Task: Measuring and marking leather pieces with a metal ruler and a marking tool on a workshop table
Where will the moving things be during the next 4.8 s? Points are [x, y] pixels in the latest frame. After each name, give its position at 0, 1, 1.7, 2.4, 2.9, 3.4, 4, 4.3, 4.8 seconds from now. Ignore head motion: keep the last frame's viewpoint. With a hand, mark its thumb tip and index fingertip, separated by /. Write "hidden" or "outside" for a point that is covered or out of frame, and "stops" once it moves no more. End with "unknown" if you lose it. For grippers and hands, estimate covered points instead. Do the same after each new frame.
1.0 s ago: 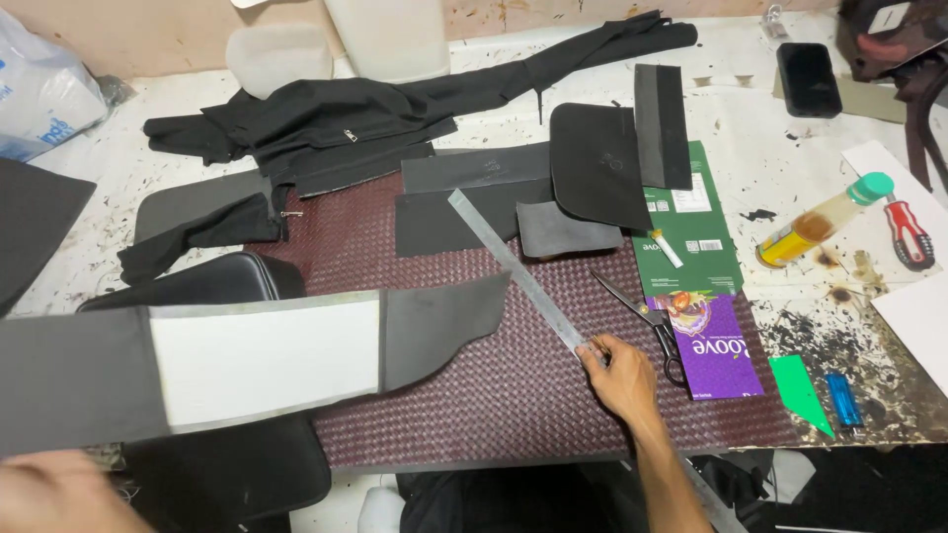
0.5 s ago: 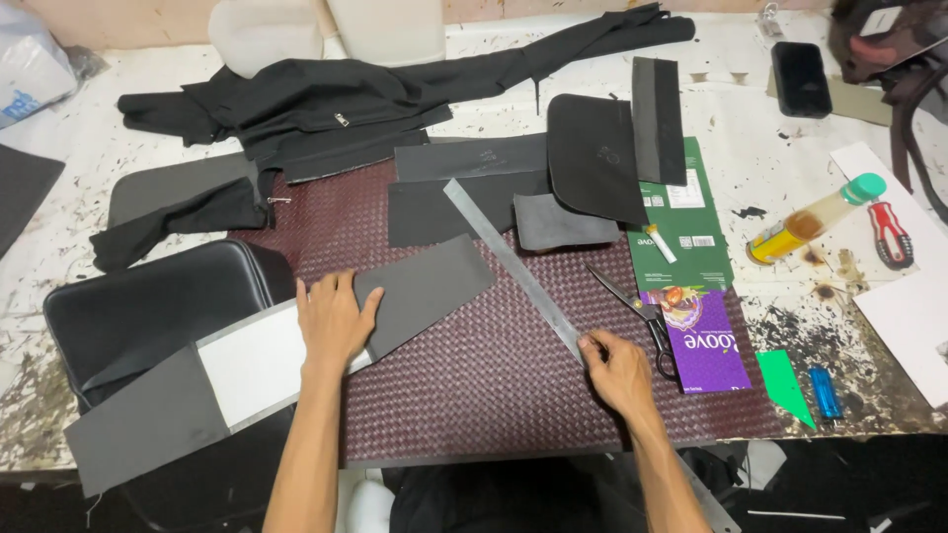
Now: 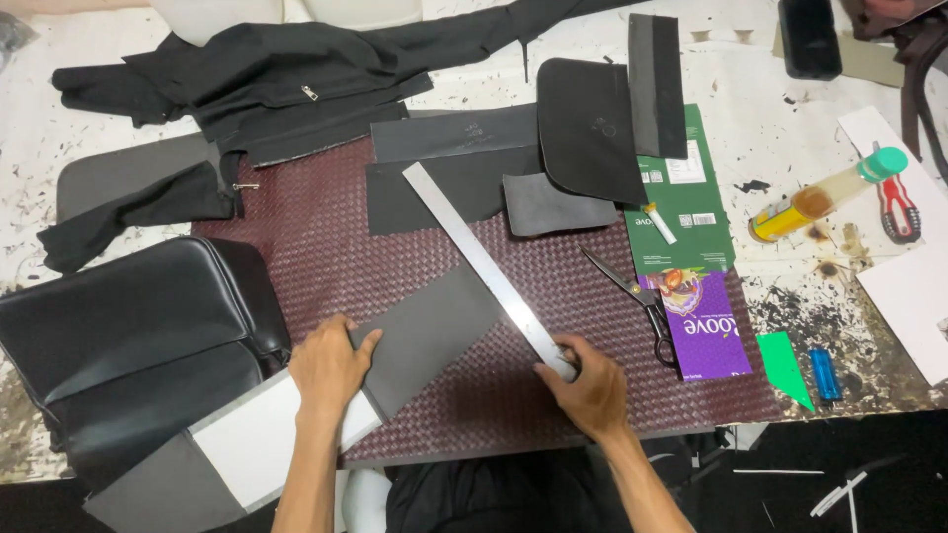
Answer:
long gray leather strip with white panel: [274, 435] [287, 414] [292, 413] [293, 412] [293, 411] [294, 410] [295, 416] stops
long metal ruler: [526, 321] [491, 320] [494, 323] [492, 323] [494, 323] [494, 323] [491, 322] stops
thin marking tool: hidden hidden hidden hidden hidden hidden [516, 272] [477, 256] [475, 255]
left hand: [378, 336]/[350, 331] [454, 315]/[450, 275] [456, 315]/[449, 275] [455, 315]/[449, 275] [455, 315]/[449, 275] [465, 315]/[450, 274] [496, 327]/[450, 276] stops
right hand: [540, 366]/[554, 343] [518, 367]/[524, 344] [522, 377]/[528, 348] [523, 375]/[528, 348] [521, 375]/[529, 348] [522, 375]/[528, 348] [524, 262]/[509, 270] [479, 251]/[475, 247] [473, 249]/[471, 246]

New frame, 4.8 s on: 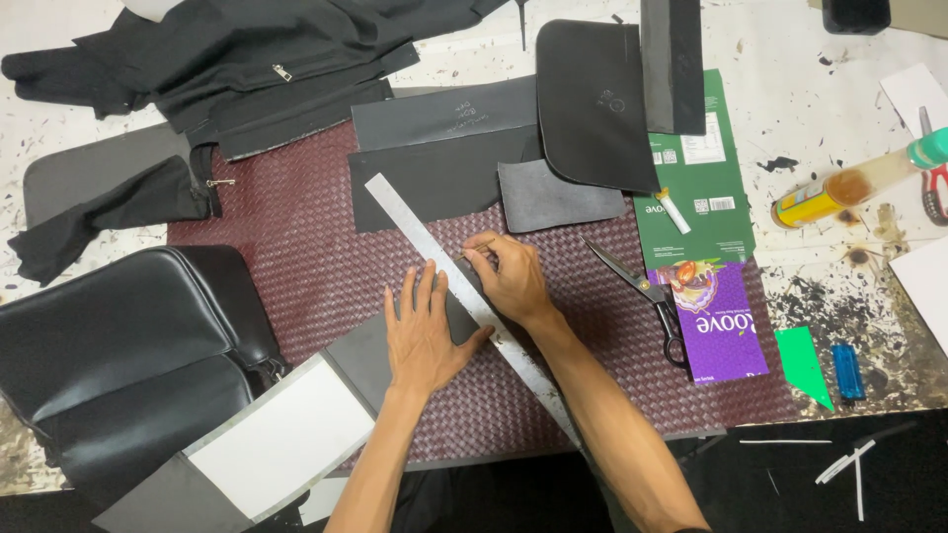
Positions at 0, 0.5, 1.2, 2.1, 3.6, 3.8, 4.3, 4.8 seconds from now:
long gray leather strip with white panel: [281, 438] [281, 437] [281, 436] [282, 435] [280, 447] [280, 450] outside outside
long metal ruler: [486, 320] [489, 322] [492, 324] [487, 319] [499, 336] [492, 332] [530, 274] [533, 288]
thin marking tool: [468, 256] [492, 280] [514, 308] [484, 278] hidden hidden hidden [579, 286]
left hand: [493, 332]/[445, 275] [492, 332]/[445, 276] [495, 330]/[444, 275] [494, 330]/[444, 275] [450, 327]/[414, 276] [428, 311]/[410, 291] [353, 343]/[363, 332] [364, 396]/[372, 393]
right hand: [466, 250]/[464, 247] [492, 280]/[494, 277] [510, 309]/[511, 306] [482, 282]/[485, 282] [524, 387]/[542, 373] [527, 391]/[540, 385] [542, 289]/[541, 276] [524, 345]/[509, 311]

